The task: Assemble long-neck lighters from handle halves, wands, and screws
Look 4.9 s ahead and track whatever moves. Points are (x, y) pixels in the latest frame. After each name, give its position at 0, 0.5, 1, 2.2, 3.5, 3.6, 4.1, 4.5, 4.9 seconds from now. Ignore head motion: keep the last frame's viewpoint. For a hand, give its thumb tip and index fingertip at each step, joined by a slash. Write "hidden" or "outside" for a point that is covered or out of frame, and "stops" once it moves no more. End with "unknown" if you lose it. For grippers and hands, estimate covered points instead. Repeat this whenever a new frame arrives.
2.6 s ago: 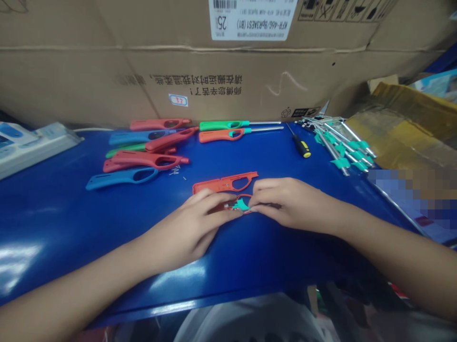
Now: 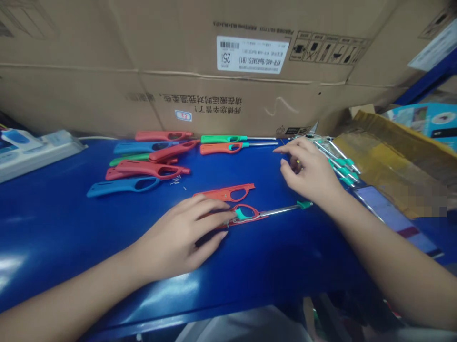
red lighter body with metal wand: (236, 218) (231, 217) (227, 219) (228, 222) (230, 221) (230, 221) (230, 221) (230, 215) (232, 208)
red handle cover half: (225, 194) (225, 194) (223, 195) (229, 210) (228, 216) (228, 216) (228, 216) (229, 212) (231, 206)
left hand: (221, 232)/(238, 219) (214, 221)/(225, 208) (205, 199)/(212, 192) (212, 221)/(221, 207) (213, 229)/(219, 220) (213, 229)/(220, 220) (214, 229)/(218, 220) (218, 222)/(220, 210) (218, 214)/(216, 209)
right hand: (283, 161)/(272, 154) (291, 155)/(285, 151) (250, 193)/(251, 189) (244, 221)/(239, 202) (242, 226)/(237, 208) (242, 226)/(237, 208) (243, 225)/(237, 206) (244, 219)/(240, 205) (243, 215)/(245, 205)

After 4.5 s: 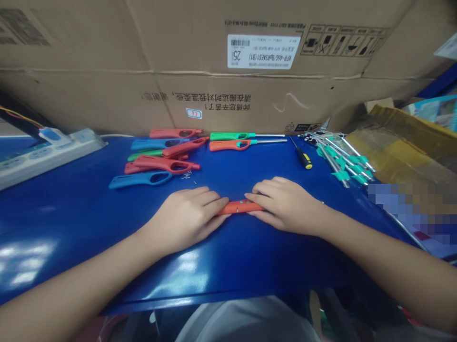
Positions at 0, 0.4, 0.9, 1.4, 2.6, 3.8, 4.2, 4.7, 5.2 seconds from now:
red lighter body with metal wand: (238, 209) (240, 203) (242, 206) (238, 211) (238, 203) (233, 200) (235, 200) (238, 199) (243, 201)
black and yellow screwdriver: (303, 158) (303, 158) (303, 158) (303, 158) (303, 158) (303, 158) (303, 158) (303, 158) (312, 144)
left hand: (227, 215)/(228, 204) (227, 206)/(225, 202) (234, 218)/(229, 200) (235, 220)/(227, 211) (228, 212)/(236, 199) (227, 211)/(231, 208) (226, 210)/(232, 198) (225, 209)/(228, 196) (221, 211)/(231, 198)
right hand: (251, 213)/(247, 200) (251, 208)/(253, 200) (253, 210)/(252, 203) (251, 216)/(243, 206) (260, 200)/(261, 200) (267, 196)/(261, 197) (262, 196)/(262, 197) (269, 198)/(273, 187) (307, 143)/(304, 135)

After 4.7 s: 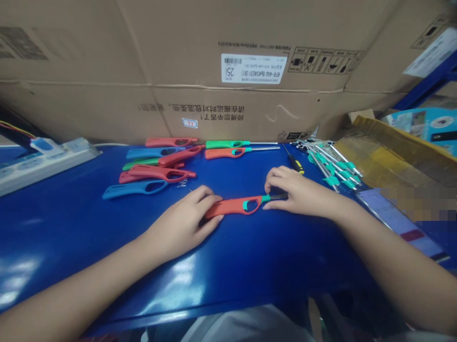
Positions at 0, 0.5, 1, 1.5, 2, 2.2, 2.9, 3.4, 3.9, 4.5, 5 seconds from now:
red lighter body with metal wand: (234, 206) (238, 208) (240, 216) (252, 217) stops
black and yellow screwdriver: (296, 164) (303, 152) (219, 186) (256, 159) (263, 174) (261, 177) (262, 178) (264, 175) (264, 179) stops
small silver screw: hidden hidden (182, 195) (211, 177) (224, 211) (224, 214) (224, 214) (220, 210) (216, 216) (222, 215) (228, 217)
left hand: (221, 217)/(224, 203) (217, 219)/(227, 205) (228, 233)/(234, 215) (234, 236)/(242, 212) (232, 224)/(235, 209) (232, 224)/(233, 213) (229, 219)/(229, 221) (225, 213)/(223, 215) (230, 224)/(231, 207) (225, 218)/(227, 212) (228, 223)/(231, 222)
right hand: (264, 205)/(268, 194) (298, 151)/(295, 144) (224, 180)/(219, 184) (270, 138)/(262, 153) (267, 151)/(266, 164) (260, 162)/(266, 168) (262, 163)/(265, 170) (270, 168)/(265, 165) (264, 168)/(266, 169) (271, 168)/(272, 169) (264, 173)/(266, 173)

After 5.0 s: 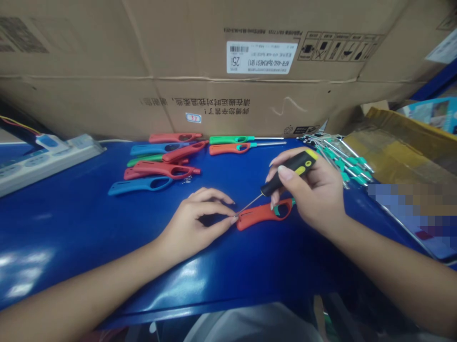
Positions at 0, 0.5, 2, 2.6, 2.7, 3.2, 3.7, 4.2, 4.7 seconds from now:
red lighter body with metal wand: (263, 215) (262, 214) (263, 214) (276, 210) stops
black and yellow screwdriver: (280, 178) (282, 178) (276, 179) (274, 172) (276, 170) (285, 173) (285, 176) (285, 176) (293, 180)
small silver screw: (237, 215) (240, 220) (245, 223) hidden hidden hidden hidden hidden hidden
left hand: (235, 220)/(238, 219) (244, 235)/(249, 209) (245, 231)/(252, 215) (257, 225)/(260, 219) (257, 224)/(261, 218) (259, 224)/(269, 207) (262, 224)/(271, 207) stops
right hand: (276, 167)/(276, 168) (274, 170)/(273, 169) (258, 185)/(262, 171) (266, 180)/(255, 150) (271, 180)/(257, 150) (275, 183)/(272, 147) (285, 178)/(269, 148) (282, 178)/(273, 155) (293, 174)/(275, 153)

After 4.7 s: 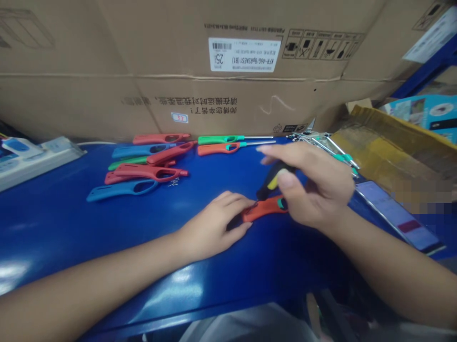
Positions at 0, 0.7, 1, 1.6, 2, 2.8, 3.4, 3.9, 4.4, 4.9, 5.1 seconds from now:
black and yellow screwdriver: (273, 181) (267, 177) (276, 190) (265, 182) (275, 182) (271, 187) (265, 180) (271, 182) (263, 181) (271, 184) (262, 183)
right hand: (273, 175)/(254, 154) (262, 183)/(252, 152) (251, 197)/(247, 166) (254, 193)/(246, 158) (260, 183)/(250, 157) (261, 199)/(246, 168) (257, 192)/(249, 162) (266, 186)/(250, 161) (271, 183)/(246, 160) (256, 193)/(248, 170) (268, 184)/(245, 158)

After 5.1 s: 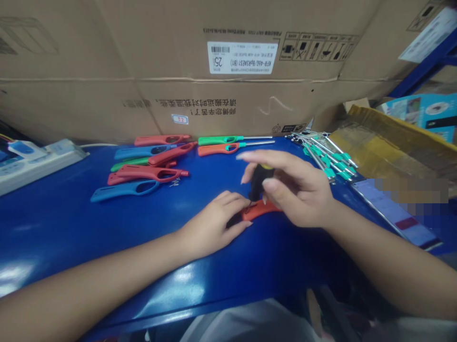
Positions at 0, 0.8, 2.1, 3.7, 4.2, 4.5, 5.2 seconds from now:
red lighter body with metal wand: (264, 207) (263, 207) (263, 209) (219, 137) (217, 135) (217, 135) (224, 134)
black and yellow screwdriver: (259, 181) (263, 184) (272, 170) (289, 150) stops
left hand: (252, 222)/(258, 208) (253, 223)/(259, 208) (247, 222)/(255, 207) (214, 142)/(212, 133) (212, 141)/(209, 132) (211, 140)/(208, 132) (223, 148)/(220, 142)
right hand: (266, 183)/(243, 158) (262, 190)/(246, 169) (260, 172)/(263, 152) (293, 167)/(286, 154) (292, 167)/(285, 155) stops

